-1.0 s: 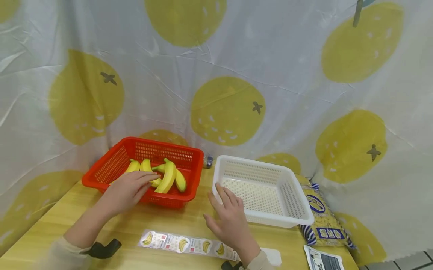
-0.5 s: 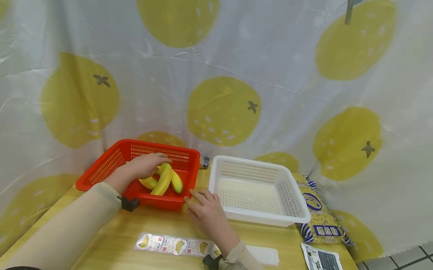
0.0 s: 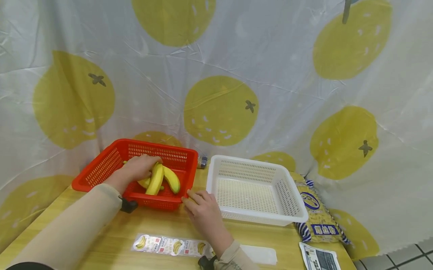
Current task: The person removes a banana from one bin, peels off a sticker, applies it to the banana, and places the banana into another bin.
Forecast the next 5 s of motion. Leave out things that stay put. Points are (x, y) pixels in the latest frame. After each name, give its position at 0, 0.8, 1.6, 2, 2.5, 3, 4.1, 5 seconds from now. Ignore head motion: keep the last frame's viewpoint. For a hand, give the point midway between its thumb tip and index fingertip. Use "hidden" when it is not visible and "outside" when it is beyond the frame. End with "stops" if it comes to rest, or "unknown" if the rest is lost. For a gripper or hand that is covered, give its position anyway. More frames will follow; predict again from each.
yellow banana: (157, 178) (165, 183) (155, 186) (170, 218) (182, 229) (185, 233) stops
strip of banana stickers: (204, 248) (204, 248) (204, 248) (204, 248) (216, 258) (217, 263) (226, 268) outside
banana label sticker: (147, 243) (147, 243) (147, 243) (147, 243) (160, 255) (162, 257) (168, 265) (174, 255)
left hand: (152, 169) (151, 178) (132, 190) (146, 221) (162, 229) (166, 230) (164, 263) (173, 249)
right hand: (178, 204) (176, 201) (178, 206) (195, 241) (212, 265) (215, 269) (174, 264) (178, 262)

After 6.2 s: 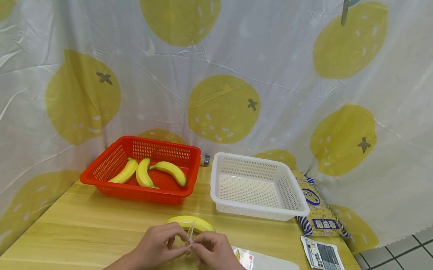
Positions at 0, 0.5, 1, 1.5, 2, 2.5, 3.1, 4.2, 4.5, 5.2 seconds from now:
banana label sticker: (191, 236) (191, 239) (191, 239) (191, 240) (189, 239) (188, 235) (186, 233) (181, 239) (176, 237) (185, 224)
left hand: (185, 247) (185, 247) (184, 246) (182, 245) (182, 243) (180, 242) (179, 242) (175, 233) (173, 227) (171, 224)

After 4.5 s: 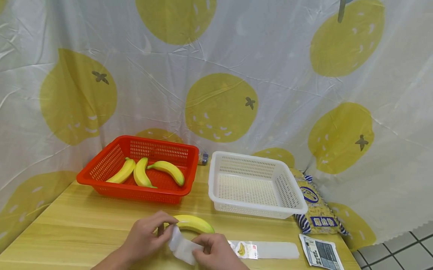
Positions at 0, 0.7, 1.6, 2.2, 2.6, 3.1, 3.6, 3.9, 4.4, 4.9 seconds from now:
banana label sticker: (174, 236) (183, 223) (189, 224) stops
left hand: (171, 226) (169, 224) (178, 225) (177, 220) (178, 220) (181, 222) (180, 218) (177, 225) stops
right hand: (186, 252) (184, 249) (191, 223) (188, 221) (187, 222) (187, 222) (188, 221) (192, 222) (189, 227) (189, 228)

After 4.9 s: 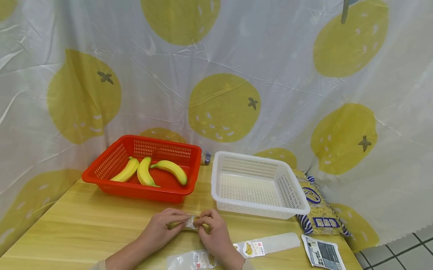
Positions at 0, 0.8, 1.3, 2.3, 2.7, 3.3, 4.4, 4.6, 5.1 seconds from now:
yellow banana: (191, 223) (190, 222) (191, 222) (189, 222) (189, 222) (194, 223) (223, 228) (235, 226) (245, 163)
banana label sticker: (191, 222) (191, 221) (191, 221) (190, 220) (189, 221) (196, 223) (229, 226) (241, 225) (251, 161)
left hand: (183, 222) (181, 223) (181, 221) (182, 222) (184, 222) (185, 222) (212, 195) stops
right hand: (191, 226) (191, 224) (191, 224) (189, 222) (187, 221) (197, 225) (231, 229) (242, 226) (254, 166)

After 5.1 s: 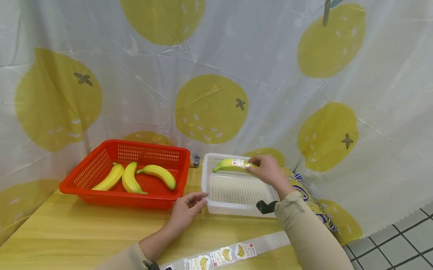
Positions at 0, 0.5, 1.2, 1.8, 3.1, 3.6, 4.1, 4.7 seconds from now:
yellow banana: (235, 164) (231, 173) (229, 178) stops
banana label sticker: (241, 163) (234, 170) (231, 177) stops
left hand: (203, 199) (203, 200) (203, 200) (203, 200) (97, 164) unknown
right hand: (244, 167) (238, 175) (234, 183) (232, 180) (169, 198) stops

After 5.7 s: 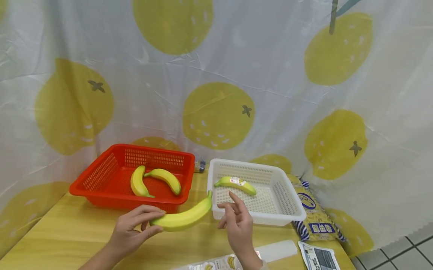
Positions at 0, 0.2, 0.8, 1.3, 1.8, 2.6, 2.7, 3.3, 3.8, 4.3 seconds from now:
yellow banana: (183, 219) (193, 231) (191, 244) (189, 245) (192, 242) stops
strip of banana stickers: (231, 262) (231, 262) (231, 262) (231, 262) outside (231, 269) outside outside (227, 269) (229, 263)
left hand: (158, 223) (166, 233) (165, 240) (164, 239) (171, 242) (187, 257) (186, 256) (181, 246) (180, 240) (179, 238)
right hand: (222, 200) (226, 210) (214, 228) (211, 238) outside (203, 241) (201, 241) (206, 256) (203, 251) (204, 248)

